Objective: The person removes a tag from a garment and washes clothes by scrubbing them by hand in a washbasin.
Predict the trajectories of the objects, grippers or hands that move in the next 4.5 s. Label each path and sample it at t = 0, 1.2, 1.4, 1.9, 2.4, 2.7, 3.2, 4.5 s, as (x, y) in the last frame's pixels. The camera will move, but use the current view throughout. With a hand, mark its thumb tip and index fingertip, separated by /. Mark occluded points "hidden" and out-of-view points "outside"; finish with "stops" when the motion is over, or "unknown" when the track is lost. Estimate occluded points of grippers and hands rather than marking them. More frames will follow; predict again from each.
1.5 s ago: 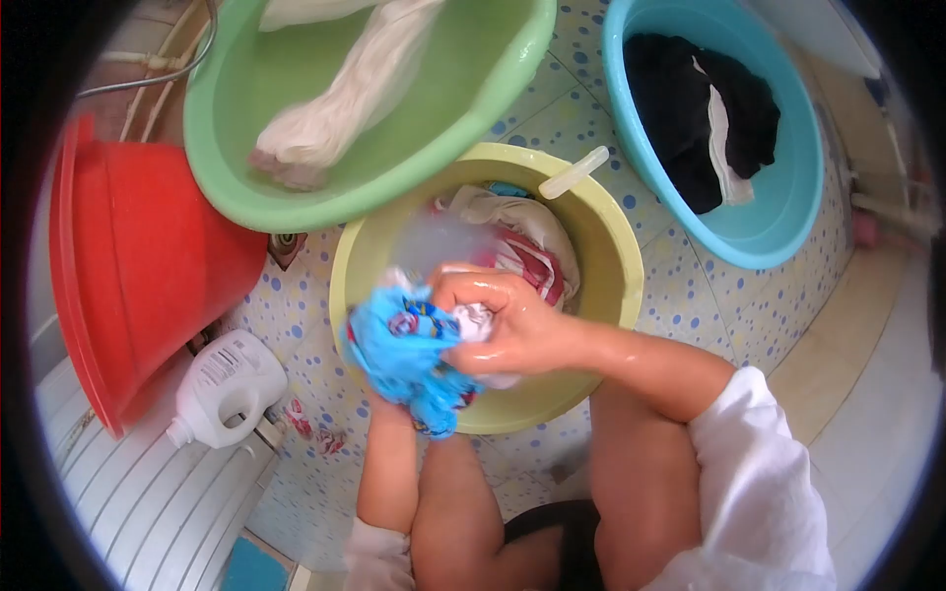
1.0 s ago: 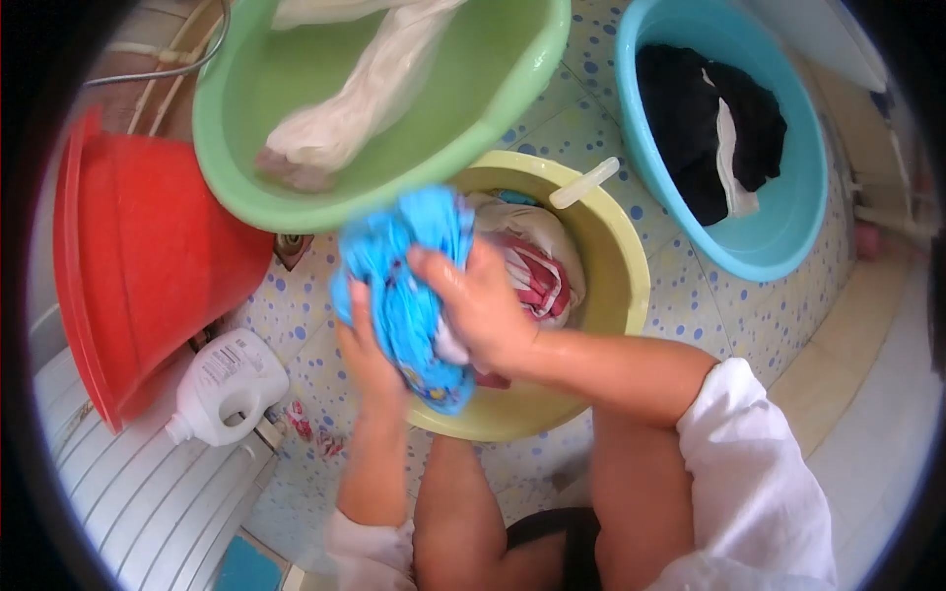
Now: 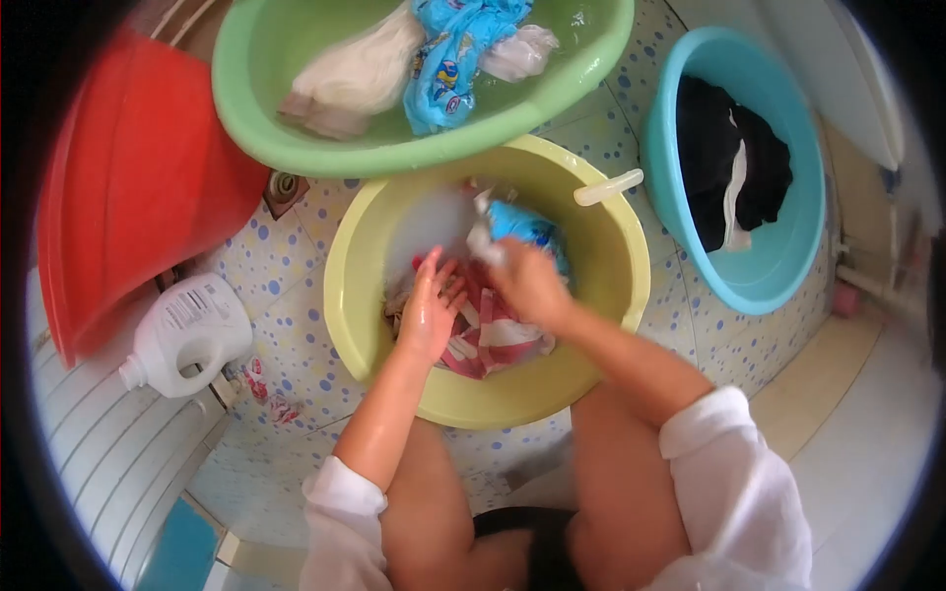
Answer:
blue cartoon-print garment: (525, 232) (487, 203) (485, 210) (443, 271) (455, 248) (469, 264) (460, 256) (448, 224)
beige cloth: (492, 248) (550, 344) (542, 353) stops
left hand: (429, 261)/(441, 253) (533, 353)/(533, 337) (485, 280)/(481, 257) (411, 246)/(444, 239) (416, 244)/(421, 237) (399, 265)/(401, 252) (440, 292)/(421, 256) (414, 249)/(409, 229)
right hand: (495, 272)/(500, 248) (500, 206)/(497, 196) (500, 217)/(514, 194) (408, 322)/(417, 299) (460, 232)/(448, 227) (524, 246)/(516, 202) (512, 261)/(516, 225) (489, 217)/(496, 211)

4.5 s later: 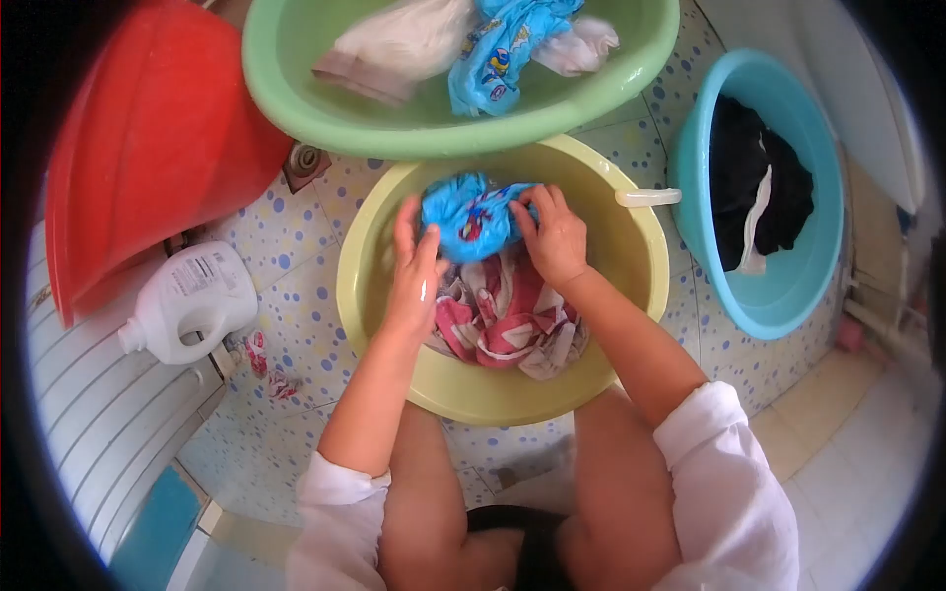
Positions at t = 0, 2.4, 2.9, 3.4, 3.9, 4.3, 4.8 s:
blue cartoon-print garment: (473, 216) (424, 332) outside outside (470, 582) outside outside
left hand: (437, 237)/(433, 216) (497, 305)/(495, 263) outside/(446, 586) outside (303, 581)/outside outside (252, 462)/(316, 523)
right hand: (515, 213)/(523, 207) (443, 381)/(439, 315) outside outside (368, 567)/(381, 549) outside outside

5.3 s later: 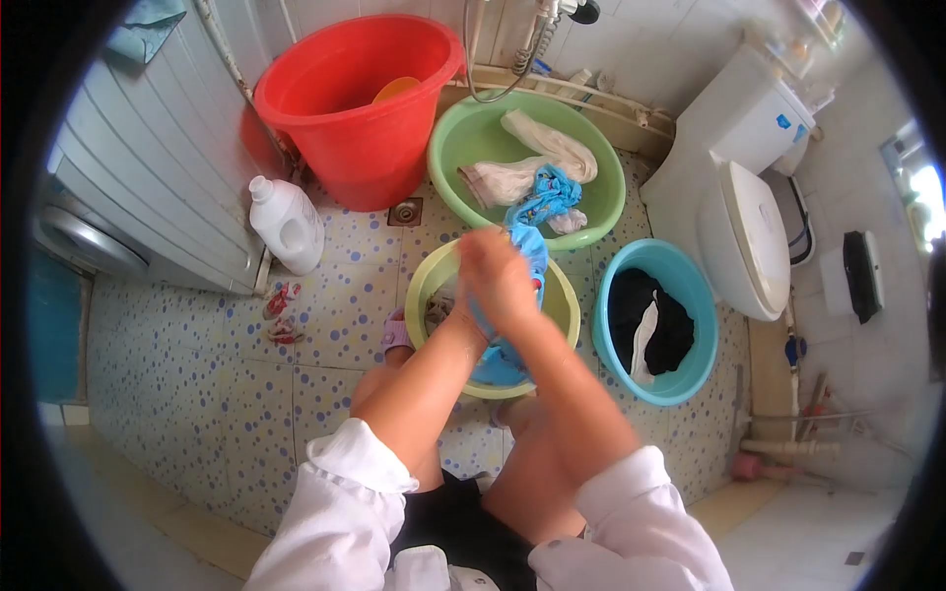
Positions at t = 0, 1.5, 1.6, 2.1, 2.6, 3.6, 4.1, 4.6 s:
blue cartoon-print garment: (517, 295) (498, 319) (503, 324) (507, 315) (511, 300) (502, 297) (507, 297) (514, 282)
right hand: (482, 248)/(484, 238) (475, 271)/(475, 263) (504, 234)/(504, 229) (535, 226)/(540, 227) (537, 243)/(537, 249) (512, 226)/(516, 224) (576, 233)/(577, 238) (627, 262)/(599, 256)

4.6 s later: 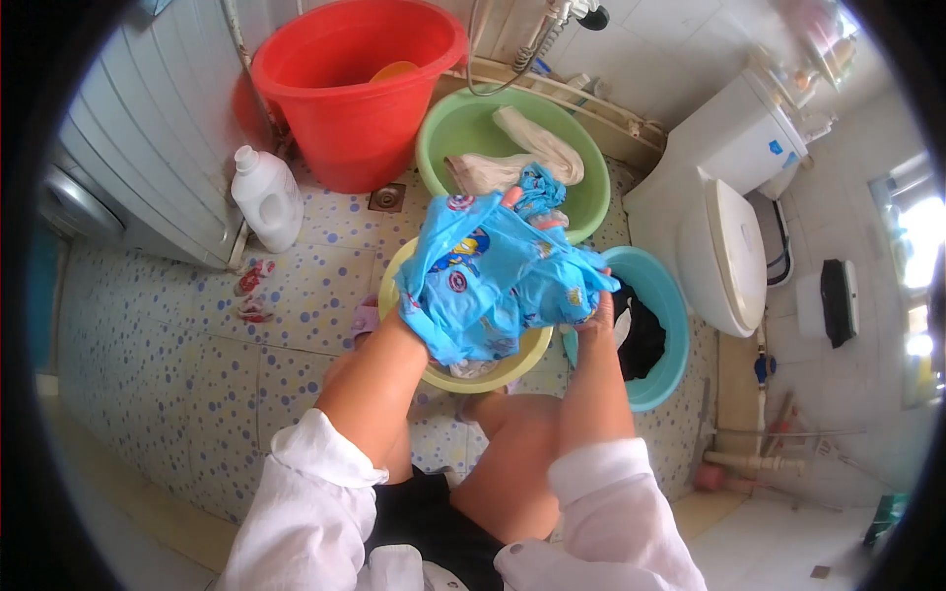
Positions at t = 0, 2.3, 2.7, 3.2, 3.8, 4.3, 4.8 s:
blue cartoon-print garment: (495, 275) (469, 288) (487, 292) (523, 325) (512, 297) (523, 269) (520, 297)
left hand: (492, 216)/(524, 200) (531, 259)/(541, 242) (535, 266)/(556, 257) (509, 241)/(548, 251) (508, 241)/(542, 242) (523, 243)/(541, 249) (510, 242)/(543, 246)
right hand: (608, 266)/(581, 258) (503, 228)/(510, 224) (519, 259)/(525, 261) (511, 217)/(517, 216) (531, 232)/(533, 226) (520, 238)/(530, 239) (552, 232)/(554, 233)

